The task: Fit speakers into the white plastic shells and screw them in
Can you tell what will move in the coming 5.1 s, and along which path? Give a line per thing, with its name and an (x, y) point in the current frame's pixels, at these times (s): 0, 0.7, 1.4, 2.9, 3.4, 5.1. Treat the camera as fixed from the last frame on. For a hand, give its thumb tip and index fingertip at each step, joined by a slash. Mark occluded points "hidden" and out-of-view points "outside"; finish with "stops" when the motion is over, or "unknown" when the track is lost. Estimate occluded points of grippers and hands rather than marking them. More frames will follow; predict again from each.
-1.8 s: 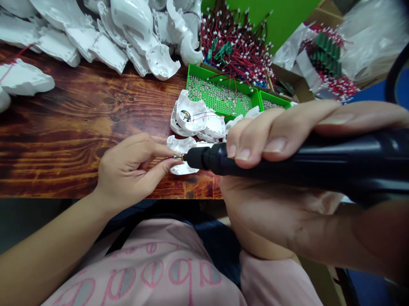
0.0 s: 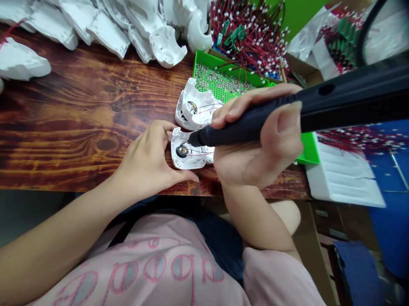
black electric screwdriver: (291, 110) (289, 109) (266, 113) (255, 134) (256, 125) outside
left hand: (195, 175)/(174, 132) (191, 166)/(174, 135) (191, 166)/(177, 134) (187, 165)/(177, 134) (187, 165)/(176, 132) (181, 184)/(154, 148)

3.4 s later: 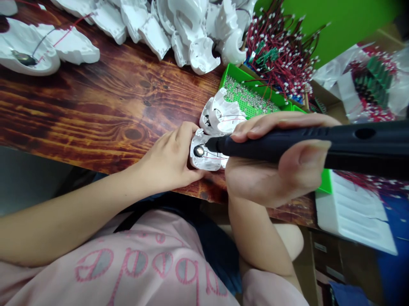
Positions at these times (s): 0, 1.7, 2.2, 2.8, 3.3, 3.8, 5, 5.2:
black electric screwdriver: (307, 144) outside hidden hidden hidden hidden hidden hidden
small silver screw: hidden hidden hidden (239, 223) (235, 201) (234, 192) (242, 191) (247, 192)
left hand: (202, 168)/(199, 135) (207, 184)/(186, 146) unknown

